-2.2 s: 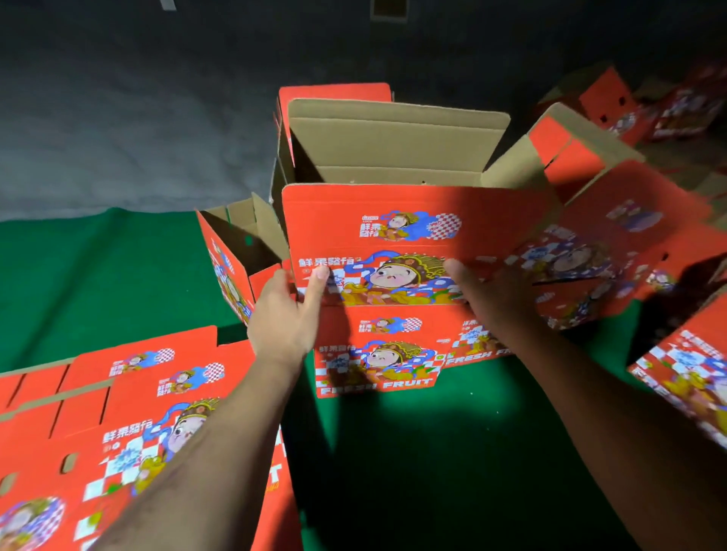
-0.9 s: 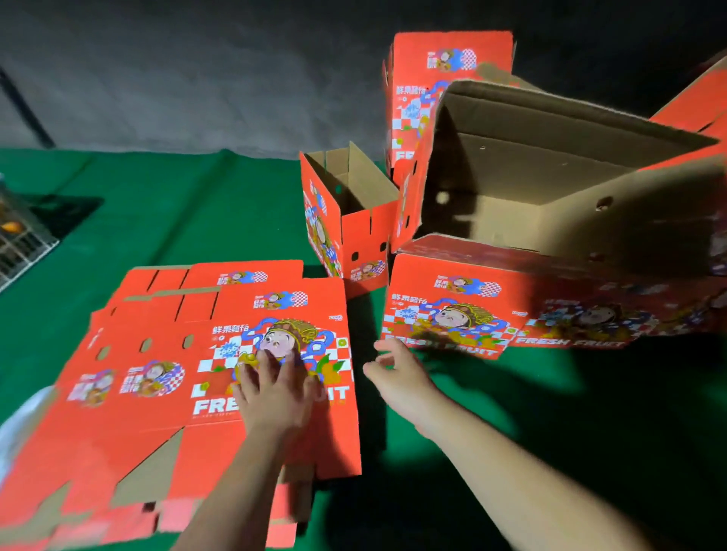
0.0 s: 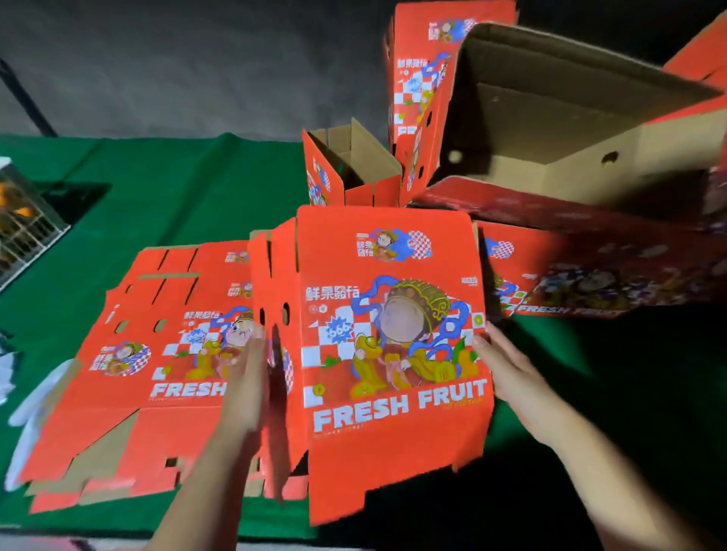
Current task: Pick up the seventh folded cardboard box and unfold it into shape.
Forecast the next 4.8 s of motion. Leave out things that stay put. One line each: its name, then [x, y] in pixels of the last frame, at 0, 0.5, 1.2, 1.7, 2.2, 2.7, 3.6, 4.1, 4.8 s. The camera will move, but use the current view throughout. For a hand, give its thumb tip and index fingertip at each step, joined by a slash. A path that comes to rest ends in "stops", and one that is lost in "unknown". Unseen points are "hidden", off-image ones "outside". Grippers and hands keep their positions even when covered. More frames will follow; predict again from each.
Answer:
red fresh fruit cardboard box: [375, 358] [393, 368] [509, 394] [563, 443] [497, 362] [497, 326] [462, 305] [515, 332] [516, 340]
left hand: [257, 329]/[287, 343] [291, 347]/[327, 342] [328, 360]/[367, 377] [410, 385]/[400, 363] [414, 324]/[412, 292] [468, 351]/[415, 303] [312, 259]/[321, 263] [414, 367]/[373, 301] [381, 331]/[320, 293]
right hand: [462, 337]/[461, 315] [455, 377]/[485, 333] [617, 345]/[551, 340] unknown

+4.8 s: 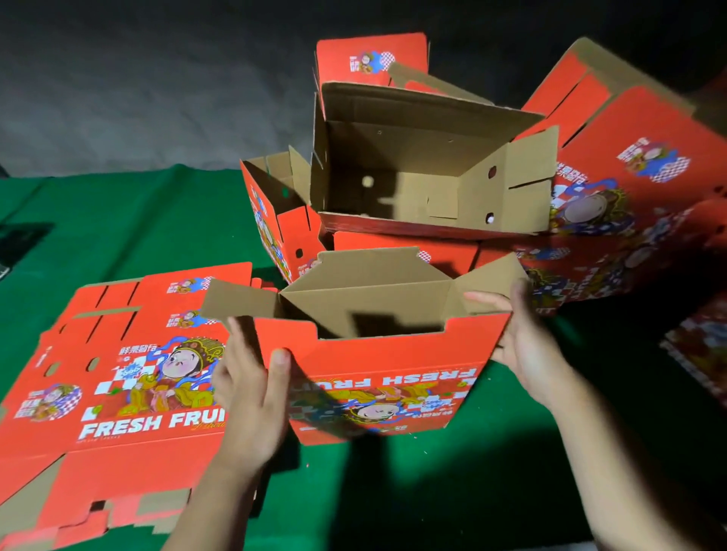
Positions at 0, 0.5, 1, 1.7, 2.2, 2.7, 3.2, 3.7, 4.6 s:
red fresh fruit cardboard box: [377, 347] [380, 350] [377, 352] [381, 372] [381, 398] [385, 392] [389, 389] [386, 378] [387, 374]
left hand: [282, 349]/[232, 317] [302, 364]/[306, 298] [344, 333]/[329, 293] [338, 304]/[319, 312] [294, 314]/[305, 328] [316, 386]/[310, 345] [316, 358]/[318, 371] [326, 329]/[300, 317] [345, 301]/[318, 316]
right hand: [504, 282]/[463, 296] [429, 337]/[427, 274] [377, 344]/[392, 280] [451, 301]/[458, 297] [398, 333]/[423, 312] [447, 375]/[447, 369] [442, 378]/[456, 358] [403, 377]/[393, 279] [419, 356]/[462, 290]

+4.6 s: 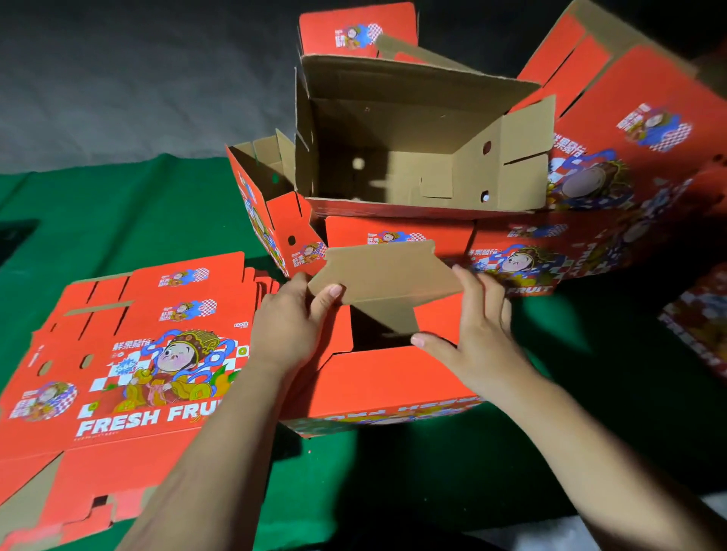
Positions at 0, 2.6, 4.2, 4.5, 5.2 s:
red fresh fruit cardboard box: [384, 358] [392, 352] [393, 322] stops
left hand: [337, 286]/[311, 302] [295, 337]/[323, 319] [328, 265]/[328, 248] [326, 273]/[301, 266] [336, 297]/[303, 249]
right hand: [415, 339]/[458, 269] [430, 265]/[447, 243] unknown

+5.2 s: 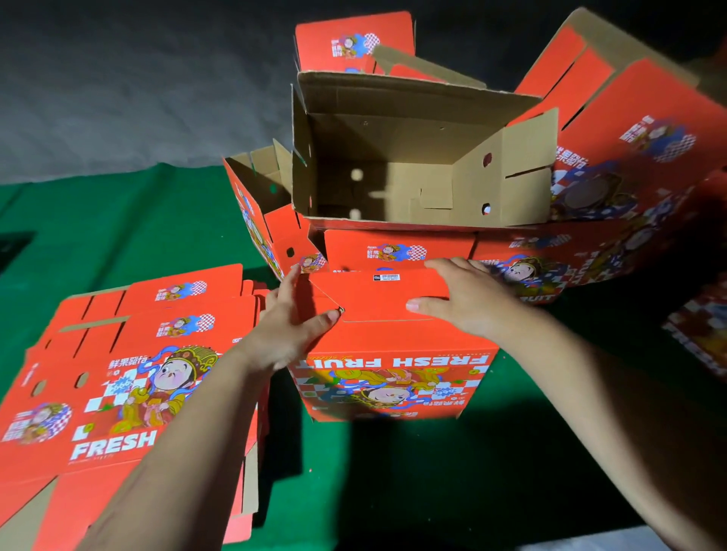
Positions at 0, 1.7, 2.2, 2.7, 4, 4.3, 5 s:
red fresh fruit cardboard box: [392, 343] [391, 335] [392, 336] [397, 335] [425, 401] [404, 381] [412, 381]
left hand: [337, 315]/[303, 265] [313, 310]/[280, 295] [315, 343]/[316, 283] [350, 303]/[341, 260] unknown
right hand: [408, 302]/[426, 259] [471, 279]/[488, 292] [448, 301]/[406, 270] [475, 298]/[519, 237] [500, 286]/[492, 286] [481, 399]/[471, 378] [501, 395]/[481, 396]

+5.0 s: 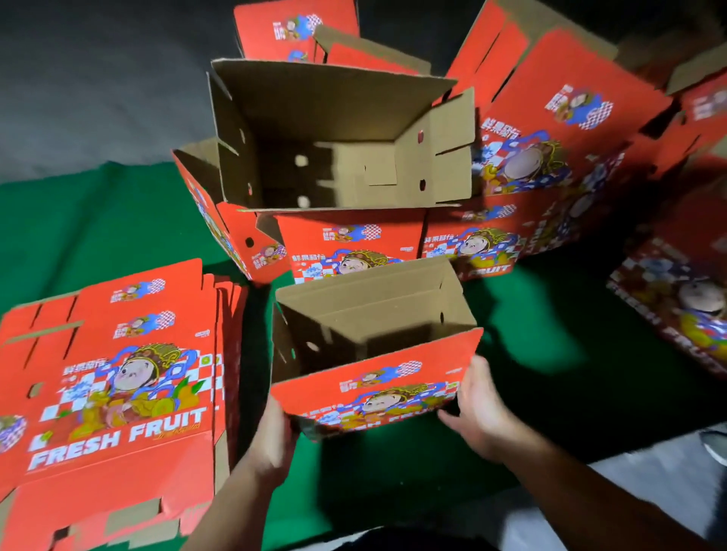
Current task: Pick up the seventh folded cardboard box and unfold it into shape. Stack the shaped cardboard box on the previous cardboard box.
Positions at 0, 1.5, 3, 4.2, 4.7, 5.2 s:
red fresh fruit cardboard box: [373, 354] [538, 243] hidden [544, 257] stops
red fresh fruit cardboard box: [80, 434] [80, 434] [101, 438] [305, 378] [364, 397] [350, 339]
left hand: [295, 386]/[323, 384] [505, 275]/[450, 250] [168, 436]/[152, 420] [186, 397]/[191, 367] [244, 342]/[239, 298] [250, 319]/[249, 317]
right hand: [455, 359]/[437, 361] [472, 286]/[523, 277] [204, 399]/[236, 370] [392, 322]/[377, 345] unknown

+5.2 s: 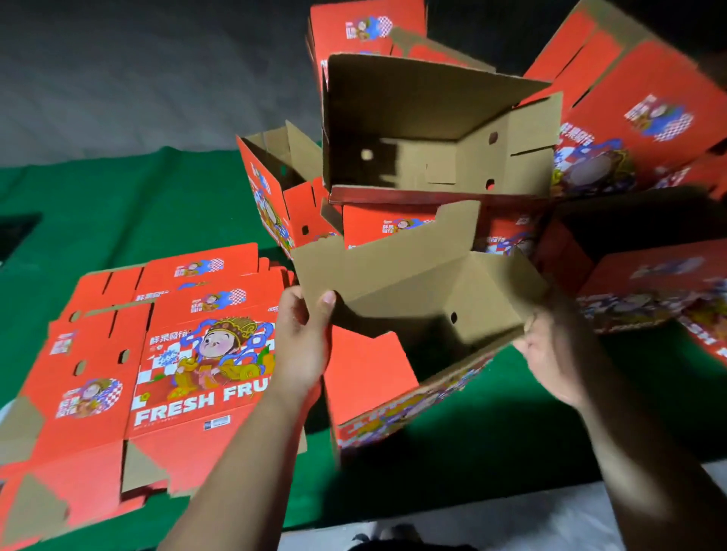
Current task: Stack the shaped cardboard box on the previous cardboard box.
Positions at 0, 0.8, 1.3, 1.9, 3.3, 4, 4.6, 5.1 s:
red fresh fruit cardboard box: [411, 327] [384, 308] [392, 295] [407, 297] [417, 287] [427, 298] [436, 319] [436, 307]
left hand: [330, 297]/[327, 295] [335, 312]/[305, 292] [274, 282]/[304, 281] [311, 295]/[277, 257] [369, 301]/[375, 278] [380, 264]/[359, 272] [323, 258]/[338, 270] [376, 369]/[353, 336]
right hand: [534, 292]/[514, 281] [478, 263]/[505, 248] [508, 269]/[516, 239] [476, 282]/[492, 260] [406, 296]/[405, 238] [479, 233]/[486, 246] unknown

